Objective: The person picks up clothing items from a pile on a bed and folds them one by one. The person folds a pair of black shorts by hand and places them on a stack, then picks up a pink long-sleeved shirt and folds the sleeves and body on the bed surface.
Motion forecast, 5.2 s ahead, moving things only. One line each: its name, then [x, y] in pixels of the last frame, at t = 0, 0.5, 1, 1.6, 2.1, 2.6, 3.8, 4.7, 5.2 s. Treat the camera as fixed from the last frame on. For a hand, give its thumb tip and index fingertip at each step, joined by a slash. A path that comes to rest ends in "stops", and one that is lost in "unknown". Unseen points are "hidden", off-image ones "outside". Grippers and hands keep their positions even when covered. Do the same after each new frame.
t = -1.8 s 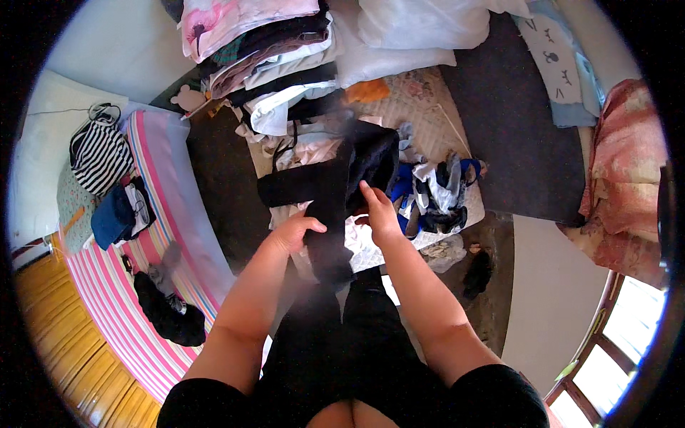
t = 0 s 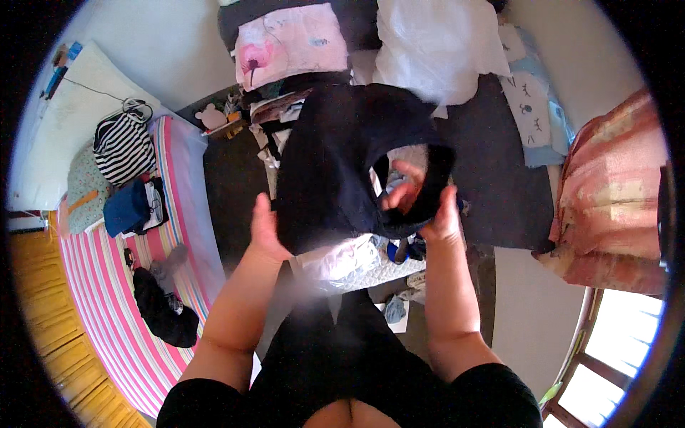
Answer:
black shorts-like garment: [348, 160] [344, 222] [335, 176] [339, 214] [341, 204] [344, 203] [340, 221] [334, 226] [335, 224]
left hand: [266, 192]/[309, 183] [295, 243]/[304, 244] [264, 172]/[271, 162] [292, 239]/[291, 240] [330, 236]/[331, 238] [311, 227]/[317, 228] [321, 261]/[313, 253] [309, 248]/[297, 244] [304, 217]/[294, 211]
right hand: [459, 176]/[407, 157] [404, 205]/[406, 206] [462, 162]/[464, 160] [350, 255]/[348, 250] [396, 227]/[393, 228] [394, 200]/[394, 201] [378, 245]/[376, 226] [342, 263]/[342, 250] [338, 241]/[337, 225]

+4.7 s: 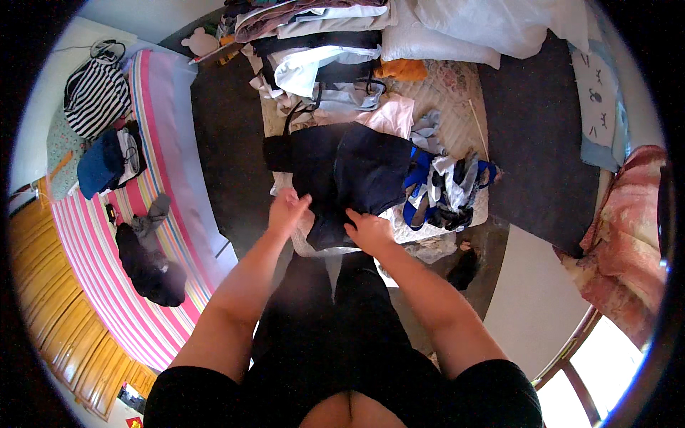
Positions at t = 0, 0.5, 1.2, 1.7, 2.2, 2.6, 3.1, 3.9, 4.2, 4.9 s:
black shorts-like garment: [342, 177] [344, 174] [341, 178] [386, 173] [383, 172] [391, 175] [367, 150] [395, 133] [411, 124] [400, 76]
left hand: [309, 202]/[295, 194] [306, 162]/[294, 153] [307, 158]/[303, 152] [395, 178]/[378, 147] [396, 184]/[378, 151] [393, 187]/[375, 154] [368, 182]/[367, 146] [331, 203]/[338, 172] [334, 195]/[335, 154] [361, 78]/[360, 75]
right hand: [349, 225]/[350, 207] [346, 196]/[346, 175] [367, 153]/[360, 148] [398, 181]/[385, 171] [398, 183]/[405, 183] [407, 179]/[406, 180] [386, 159]/[391, 153] [436, 152]/[429, 138] [447, 146]/[447, 130] [380, 150]/[374, 121]

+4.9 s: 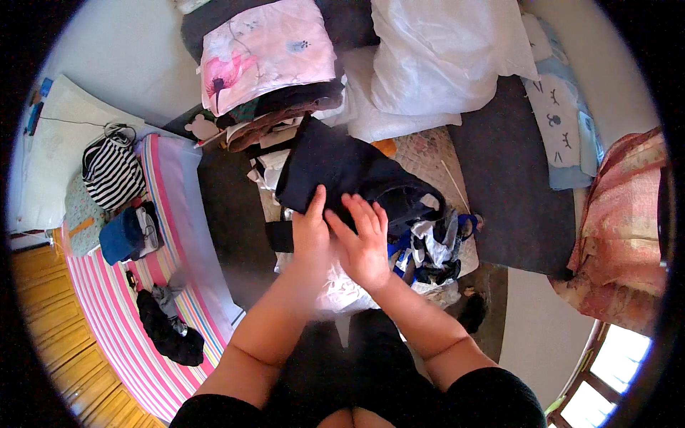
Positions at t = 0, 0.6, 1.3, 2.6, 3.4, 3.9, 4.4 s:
black shorts-like garment: [353, 177] [338, 191] [202, 160] [249, 68] [241, 73] [235, 77] [235, 77]
narrow black folded garment: [280, 236] [280, 236] [280, 236] [280, 236] [306, 245] [301, 240] [287, 208]
left hand: [321, 187]/[323, 179] [333, 230]/[320, 206] [201, 189]/[180, 165] [217, 49]/[208, 40] [304, 268]/[314, 270] [255, 235]/[263, 224] [284, 235]/[280, 214]
right hand: [345, 239]/[336, 220] [380, 204]/[362, 195] [312, 150]/[314, 128] [289, 51]/[295, 18] [330, 248]/[333, 237] [355, 253]/[353, 242] [303, 238]/[297, 211]

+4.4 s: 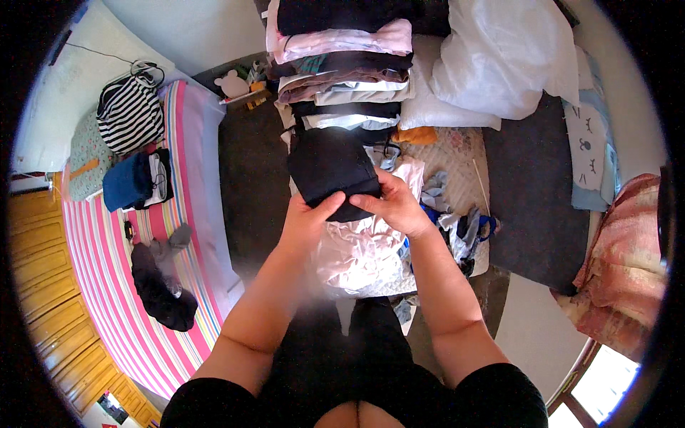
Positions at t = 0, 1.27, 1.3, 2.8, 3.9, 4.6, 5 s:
narrow black folded garment: [334, 171] [348, 140] [346, 145] [313, 189] [316, 163] outside outside
left hand: [335, 196]/[332, 174] [350, 162]/[344, 134] [346, 157]/[338, 127] [298, 206]/[291, 167] [292, 158]/[268, 120] outside outside
right hand: [356, 202]/[352, 174] [375, 174]/[364, 156] [377, 182]/[364, 162] [389, 181]/[339, 188] [371, 181]/[338, 146] outside outside

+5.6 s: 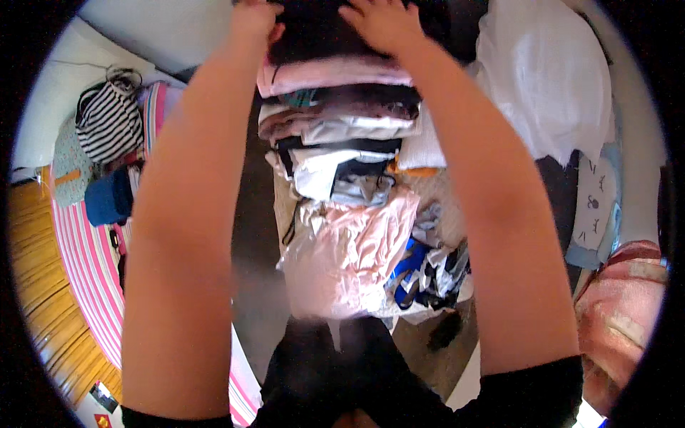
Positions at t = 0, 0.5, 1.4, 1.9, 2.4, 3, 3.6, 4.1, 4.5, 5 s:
pink long-sleeved shirt: [348, 251] [348, 251] [386, 264] [378, 255] [328, 293] [244, 352] [173, 400] [131, 407] [106, 392] [119, 336]
left hand: [280, 3]/[270, 8] [225, 31]/[222, 32] [329, 256]/[332, 248] [277, 227]/[278, 217] [281, 305]/[313, 269] [191, 380]/[194, 342] [155, 402]/[151, 375] [127, 410]/[121, 394] [99, 400]/[94, 391] [120, 356]/[126, 354]
right hand: [344, 15]/outside [420, 159]/[429, 138] [455, 260]/[446, 248] [479, 258]/[472, 247] [327, 346]/[323, 313] [298, 354]/[292, 319] [183, 427]/[169, 407] [131, 414]/[125, 401] [110, 387]/[105, 379] [105, 303]/[106, 297]

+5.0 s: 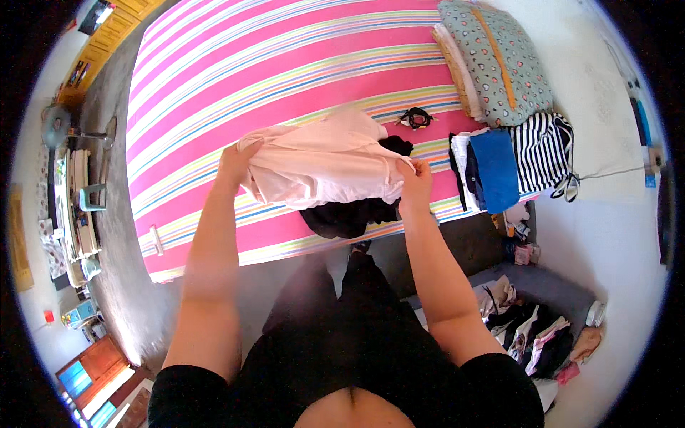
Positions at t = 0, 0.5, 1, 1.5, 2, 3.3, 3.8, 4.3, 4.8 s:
pink long-sleeved shirt: [321, 160] [304, 165] [281, 153] [285, 161] [279, 146] [285, 150] [278, 155] [271, 153] [248, 131]
left hand: [259, 142]/[257, 144] [239, 144]/[231, 143] [300, 172]/[294, 154] [290, 201]/[295, 200] [296, 175]/[296, 159] [300, 172]/[306, 155] [237, 118]/[233, 118] [200, 126]/[208, 124] [187, 112]/[211, 95]
right hand: [400, 160]/[405, 162] [389, 165]/[383, 161] [316, 158]/[316, 139] [325, 147]/[335, 126] [330, 163]/[336, 162] [295, 126]/[295, 122] [295, 162]/[294, 160] [433, 127]/[434, 129] [275, 197]/[278, 189]

